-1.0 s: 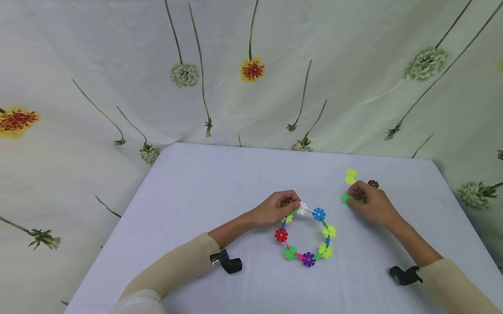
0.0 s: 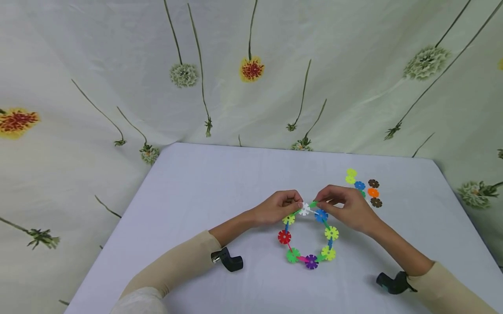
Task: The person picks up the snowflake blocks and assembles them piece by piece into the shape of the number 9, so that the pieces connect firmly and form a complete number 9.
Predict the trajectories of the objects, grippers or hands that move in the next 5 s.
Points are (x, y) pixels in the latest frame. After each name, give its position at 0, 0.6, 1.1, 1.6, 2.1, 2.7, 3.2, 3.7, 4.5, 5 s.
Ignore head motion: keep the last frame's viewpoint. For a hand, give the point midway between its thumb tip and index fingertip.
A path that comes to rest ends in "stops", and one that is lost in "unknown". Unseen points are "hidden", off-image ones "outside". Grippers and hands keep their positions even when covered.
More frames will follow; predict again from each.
yellow snowflake block: (351, 180) (351, 180) (351, 180) (349, 180) (349, 179) (346, 177) (337, 186) (323, 200) (315, 204) (313, 204)
right hand: (307, 203) (304, 210) (312, 200) (338, 183) (342, 180) (337, 178) (328, 185) (313, 195) (304, 200) (302, 199)

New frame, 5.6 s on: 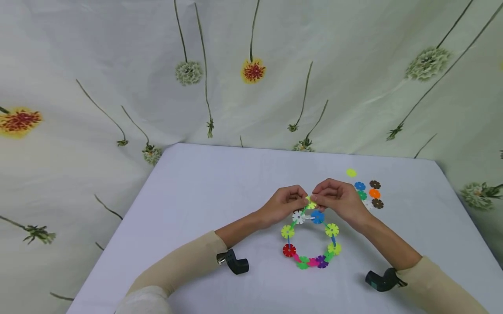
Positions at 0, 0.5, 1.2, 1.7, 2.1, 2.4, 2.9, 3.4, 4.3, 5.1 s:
multicolored snowflake block ring: (310, 240) (308, 241) (302, 239) (302, 239) (302, 240) (302, 240) (299, 241) (298, 247) stops
yellow snowflake block: (351, 173) (351, 173) (351, 172) (348, 173) (334, 176) (319, 189) (310, 196) stops
right hand: (304, 196) (312, 186) (342, 173) (338, 172) (324, 174) (309, 186) (302, 195) (301, 201) (333, 200) (357, 205)

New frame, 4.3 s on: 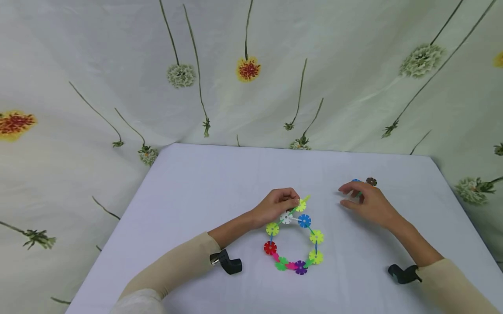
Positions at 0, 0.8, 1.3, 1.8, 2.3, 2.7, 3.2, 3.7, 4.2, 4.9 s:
white snowflake block: hidden (362, 201) (359, 199) (329, 191) (313, 194) (312, 194) (312, 195) (315, 198) (309, 193) (306, 194)
right hand: (330, 197) (353, 202) (350, 199) (322, 188) (305, 190) (303, 191) (303, 192) (305, 193) (304, 187) (330, 192)

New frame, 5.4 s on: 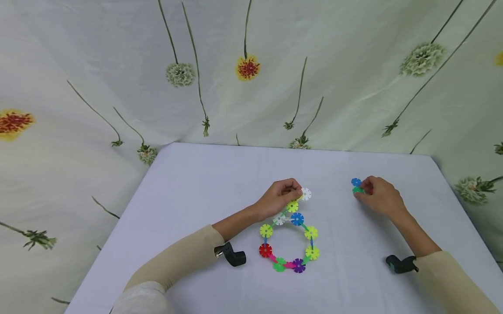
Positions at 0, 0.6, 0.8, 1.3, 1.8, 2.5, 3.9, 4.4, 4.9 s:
teal green snowflake block: (358, 189) (343, 186) (326, 185) (310, 190) stops
brown snowflake block: (374, 200) (374, 200) (374, 200) (374, 200) (374, 200) (374, 200) (348, 189) (320, 185) (315, 186)
right hand: (349, 190) (335, 184) (319, 183) (302, 187) (302, 191) (313, 189) (340, 187) (311, 181) (306, 183)

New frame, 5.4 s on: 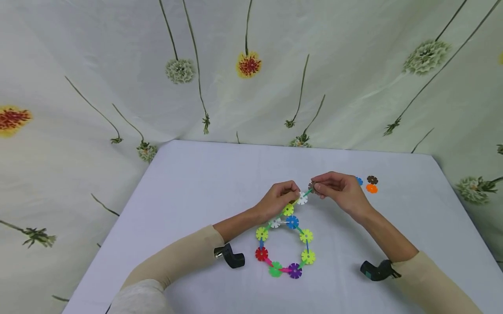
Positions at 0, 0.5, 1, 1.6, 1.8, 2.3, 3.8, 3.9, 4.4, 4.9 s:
white snowflake block: (302, 198) (296, 198) (292, 196) stops
teal green snowflake block: (307, 193) (302, 190) (297, 188) stops
brown snowflake block: (313, 188) (307, 185) (303, 183) stops
blue snowflake block: (359, 181) (359, 181) (357, 180) (357, 179) (344, 178) (317, 183) (310, 182) stops
right hand: (304, 183) (305, 180) (341, 180) (344, 180) (330, 180) (308, 183) (323, 181) (334, 181) (362, 186) (356, 184)

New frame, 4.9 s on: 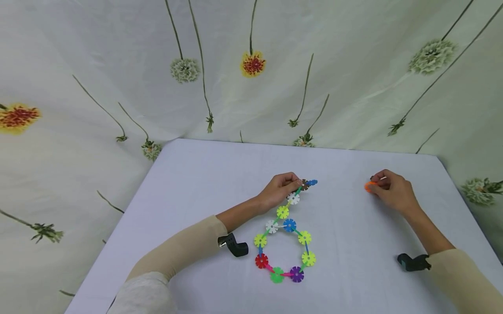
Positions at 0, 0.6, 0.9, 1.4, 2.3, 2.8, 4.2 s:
orange snowflake block: (370, 186) (334, 183) (323, 184) (320, 185) stops
brown snowflake block: (376, 179) (376, 179) (376, 179) (376, 179) (374, 178) (375, 176) (330, 186)
right hand: (359, 184) (325, 180) (313, 180) (310, 182) (362, 176) (366, 176) (320, 187)

